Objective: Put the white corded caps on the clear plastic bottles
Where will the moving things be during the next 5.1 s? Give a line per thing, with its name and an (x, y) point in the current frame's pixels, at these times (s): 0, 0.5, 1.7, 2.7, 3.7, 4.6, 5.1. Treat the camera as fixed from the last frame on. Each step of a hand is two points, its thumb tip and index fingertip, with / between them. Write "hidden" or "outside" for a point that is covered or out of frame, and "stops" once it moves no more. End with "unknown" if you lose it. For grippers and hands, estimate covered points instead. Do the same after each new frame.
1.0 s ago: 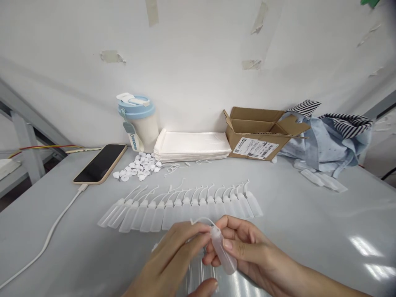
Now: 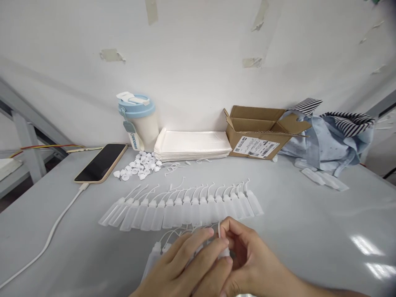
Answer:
clear plastic bottle with white corded cap: (224, 260) (221, 261) (222, 268) (232, 278) (231, 274) (225, 268) (225, 268)
left hand: (215, 280)/(223, 263) (217, 285)/(221, 259) (213, 281)/(220, 259) (236, 291)/(229, 259) (230, 279)/(232, 255) (234, 281)/(228, 250) (197, 200)/(201, 196)
right hand: outside/(225, 248) outside/(218, 261) outside/(222, 265) (229, 216)/(226, 221) (237, 202)/(234, 208) (247, 184)/(243, 189) (289, 152)/(289, 148)

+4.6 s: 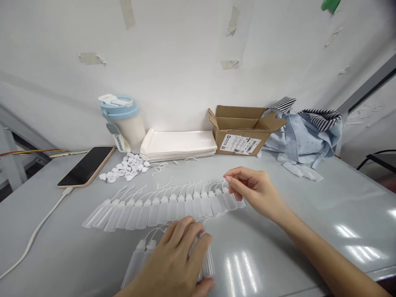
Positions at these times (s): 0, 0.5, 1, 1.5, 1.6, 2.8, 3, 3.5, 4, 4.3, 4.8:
clear plastic bottle: hidden hidden hidden hidden hidden hidden hidden (197, 208) (193, 229) stops
white corded cap: hidden hidden hidden hidden hidden (157, 185) (157, 197) (171, 218) (177, 226) (179, 226) (182, 234)
left hand: (214, 270)/(211, 242) (178, 196)/(184, 192) (159, 167)/(162, 169) (166, 164)/(167, 160) (172, 166)/(172, 159) (159, 180)/(158, 180) (159, 190)/(155, 192) (170, 214)/(171, 212) (177, 216)/(176, 223) (175, 221)/(181, 226) (184, 231)/(191, 230)
right hand: (227, 178)/(224, 184) (270, 147)/(270, 144) (274, 155)/(277, 149) (278, 152)/(281, 148) (279, 151)/(282, 147) (285, 164)/(286, 160) (272, 159)/(274, 156) (200, 216)/(210, 207) (195, 243)/(205, 226) (197, 239)/(206, 224) (198, 222)/(205, 220)

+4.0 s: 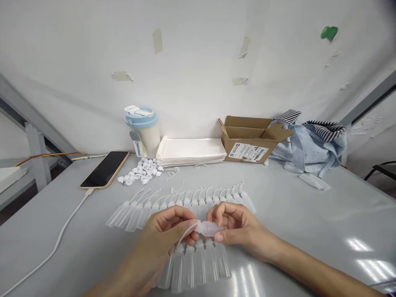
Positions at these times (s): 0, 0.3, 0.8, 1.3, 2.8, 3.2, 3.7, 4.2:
clear plastic bottle: (213, 229) (213, 227) (213, 228) (211, 233) (214, 245) (215, 242) (216, 244) (218, 244)
white corded cap: (199, 226) (201, 227) (204, 236) (202, 231) (205, 234) (207, 231) (209, 232) (212, 225)
left hand: (199, 216)/(197, 223) (197, 221)/(202, 226) (206, 230)/(212, 230) (204, 224)/(207, 226) (211, 237)/(211, 245) (208, 231)/(211, 252) (205, 233)/(205, 243) (215, 250)/(218, 231)
right hand: (217, 242)/(223, 227) (218, 238)/(225, 225) (219, 222)/(223, 222) (215, 228)/(217, 227) (211, 258)/(207, 231) (214, 249)/(208, 230) (215, 248)/(208, 231) (217, 238)/(210, 226)

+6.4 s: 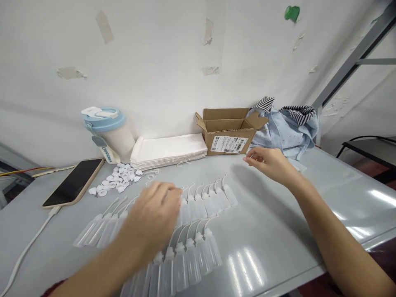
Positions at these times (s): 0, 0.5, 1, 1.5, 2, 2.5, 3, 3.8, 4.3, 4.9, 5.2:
clear plastic bottle: hidden hidden hidden hidden hidden hidden (194, 243) (197, 225) (197, 226) (196, 230) (195, 230)
white corded cap: hidden hidden hidden (153, 193) (143, 191) (159, 207) (176, 245) (184, 224) (186, 224) stops
left hand: (177, 200)/(181, 200) (157, 175)/(159, 177) (144, 190)/(154, 190) (153, 190)/(154, 195) (143, 193)/(142, 191) (157, 207)/(156, 208) (169, 233)/(172, 242) (175, 239)/(180, 240) (174, 240)/(180, 231) (174, 242)/(185, 236) (173, 241)/(183, 230)
right hand: (246, 159)/(248, 162) (272, 160)/(274, 156) (280, 159)/(279, 153) (287, 162)/(290, 157) (274, 163)/(277, 158) (228, 165)/(226, 158) (209, 250)/(199, 242) (204, 235)/(197, 221) (204, 235)/(196, 218) (204, 238)/(187, 213) (206, 244)/(191, 214)

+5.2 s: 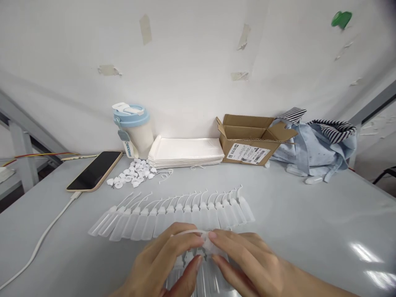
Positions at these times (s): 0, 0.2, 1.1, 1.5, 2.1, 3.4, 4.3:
clear plastic bottle: (215, 246) (215, 246) (217, 248) (219, 241) (226, 243) (246, 234) outside
white corded cap: (206, 238) (206, 237) (206, 235) (212, 228) (219, 222) (237, 211) hidden
left hand: (188, 251)/(201, 243) (189, 253)/(202, 243) (189, 257)/(202, 247) (191, 258)/(212, 240) (188, 251)/(208, 246) (241, 241)/(254, 215) outside/(249, 275)
right hand: (223, 262)/(215, 229) (220, 261)/(214, 226) (221, 264)/(210, 231) (216, 251)/(209, 228) (224, 243)/(218, 228) (260, 181)/(240, 203) (265, 164)/(256, 180)

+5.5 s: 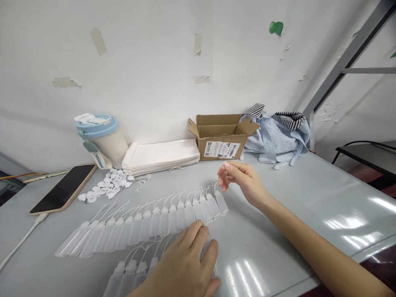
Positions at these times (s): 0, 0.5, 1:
clear plastic bottle: (213, 267) (210, 257) (210, 257)
left hand: (216, 277)/(213, 247) (196, 246)/(199, 225) (133, 182)/(136, 187)
right hand: (223, 163)/(219, 178) (230, 156)/(226, 171) (235, 151)/(233, 164)

